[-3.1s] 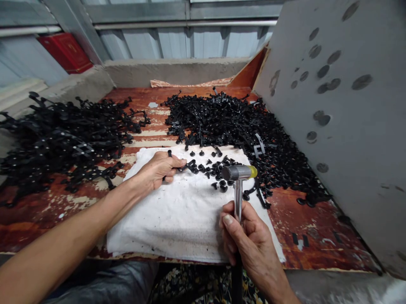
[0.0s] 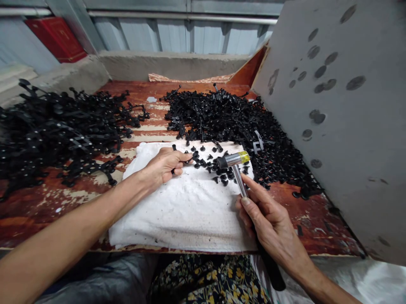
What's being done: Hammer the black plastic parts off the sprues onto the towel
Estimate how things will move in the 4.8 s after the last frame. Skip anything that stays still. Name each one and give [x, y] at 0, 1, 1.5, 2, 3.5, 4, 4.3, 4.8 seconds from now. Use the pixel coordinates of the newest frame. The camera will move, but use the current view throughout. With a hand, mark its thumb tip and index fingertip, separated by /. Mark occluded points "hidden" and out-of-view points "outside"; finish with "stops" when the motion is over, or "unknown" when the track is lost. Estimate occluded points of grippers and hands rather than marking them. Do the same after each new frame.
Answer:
mallet with yellow-tipped head: [245, 196] [237, 192] [220, 169] [219, 171] [241, 198] stops
left hand: [192, 157]/[190, 157] [193, 156]/[188, 154] [194, 156]/[186, 155] [194, 157]/[185, 156] [191, 151]/[184, 158] [190, 150]/[183, 157] [190, 150]/[184, 157] [191, 151]/[180, 154]
right hand: [243, 197]/[238, 173] [238, 197]/[228, 173] [233, 183]/[213, 157] [236, 185]/[214, 157] [239, 196]/[233, 179] stops

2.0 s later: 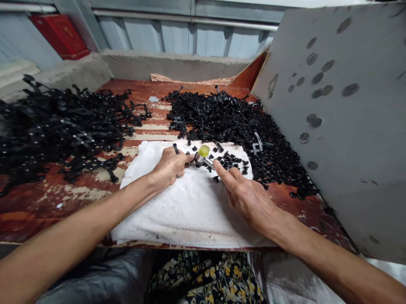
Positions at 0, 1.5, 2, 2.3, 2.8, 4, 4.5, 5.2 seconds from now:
mallet with yellow-tipped head: [220, 171] [241, 197] [241, 196] [242, 196] [242, 197] [213, 151] [220, 152] [228, 180]
black plastic cross-linked piece: [183, 158] [187, 161] [186, 161] [187, 162] [185, 162] [185, 159] [190, 167] [195, 161]
left hand: [195, 157]/[188, 156] [193, 151]/[186, 158] [192, 150]/[185, 156] [192, 150]/[186, 156] [192, 151]/[183, 154] [192, 153]/[182, 155] [197, 161]/[195, 168] [196, 155]/[189, 164]
right hand: [236, 185]/[216, 157] [240, 194]/[233, 179] [242, 193]/[234, 178] [242, 194]/[233, 179] [241, 194]/[232, 179] [221, 160]/[207, 141] [209, 153]/[206, 150] [218, 172]/[217, 176]

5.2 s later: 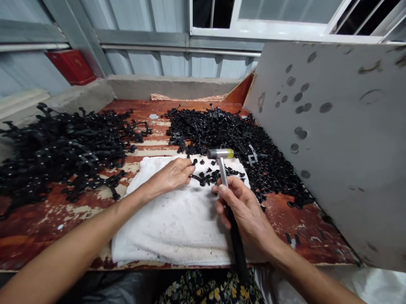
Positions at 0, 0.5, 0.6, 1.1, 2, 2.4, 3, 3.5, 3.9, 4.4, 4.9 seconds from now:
mallet with yellow-tipped head: [226, 193] [236, 201] [236, 201] [237, 200] [232, 166] [228, 156] [227, 154] [239, 161] [244, 228] [260, 223] [258, 224]
black plastic cross-linked piece: [194, 175] [198, 166] [199, 166] [199, 166] [200, 167] [200, 166] [199, 167] [189, 164] hidden hidden hidden
left hand: [196, 169]/[189, 178] [201, 161]/[191, 167] [202, 161]/[191, 167] [201, 161]/[191, 168] [199, 163]/[191, 166] [200, 164]/[191, 166] [202, 166]/[191, 169] [197, 158]/[188, 162] [136, 113]/[121, 116] [215, 198]/[225, 183] [198, 206]/[203, 193]
right hand: [216, 185]/[216, 189] [230, 196]/[228, 198] [231, 196]/[229, 199] [230, 197]/[229, 199] [233, 173]/[221, 154] [230, 168]/[216, 146] [230, 167]/[216, 148] [239, 165]/[229, 149] [245, 223]/[231, 206] [259, 217]/[246, 206] [255, 219]/[248, 208]

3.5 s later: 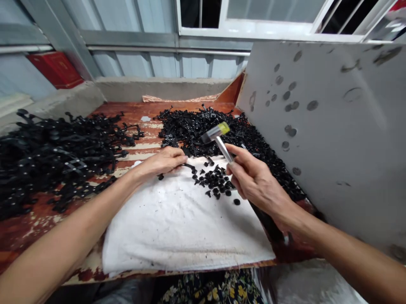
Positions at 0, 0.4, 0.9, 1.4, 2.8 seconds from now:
mallet with yellow-tipped head: [230, 161] [236, 229] [252, 224] [251, 224] [253, 229]
left hand: [189, 160]/[181, 164] [122, 117]/[107, 121] [209, 200]/[218, 184] [191, 209]/[196, 195] [227, 211]/[228, 185]
right hand: [230, 166]/[220, 150] [236, 225]/[224, 208] [250, 217]/[239, 206] [247, 219]/[241, 208] [249, 222]/[241, 210]

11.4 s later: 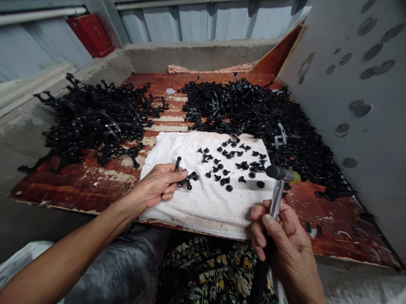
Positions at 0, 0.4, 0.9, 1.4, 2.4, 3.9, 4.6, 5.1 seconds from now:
mallet with yellow-tipped head: [274, 216] [274, 216] [274, 216] [274, 216] [267, 214] [218, 186] [235, 181] [251, 196]
black plastic cross-linked piece: [183, 177] [183, 176] [185, 176] [184, 176] [183, 177] [182, 175] [181, 176] [188, 195]
left hand: [194, 174]/[182, 176] [192, 174]/[183, 176] [189, 173]/[185, 176] [188, 173]/[185, 174] [188, 173]/[184, 174] [188, 177]/[184, 176] [188, 172]/[183, 174] [201, 183]/[190, 190]
right hand: [264, 210]/[264, 207] [264, 211]/[264, 207] [264, 210]/[263, 207] [265, 212]/[264, 209] [261, 211]/[254, 206] [239, 211]/[209, 174] [246, 204]/[222, 170] [251, 205]/[240, 175]

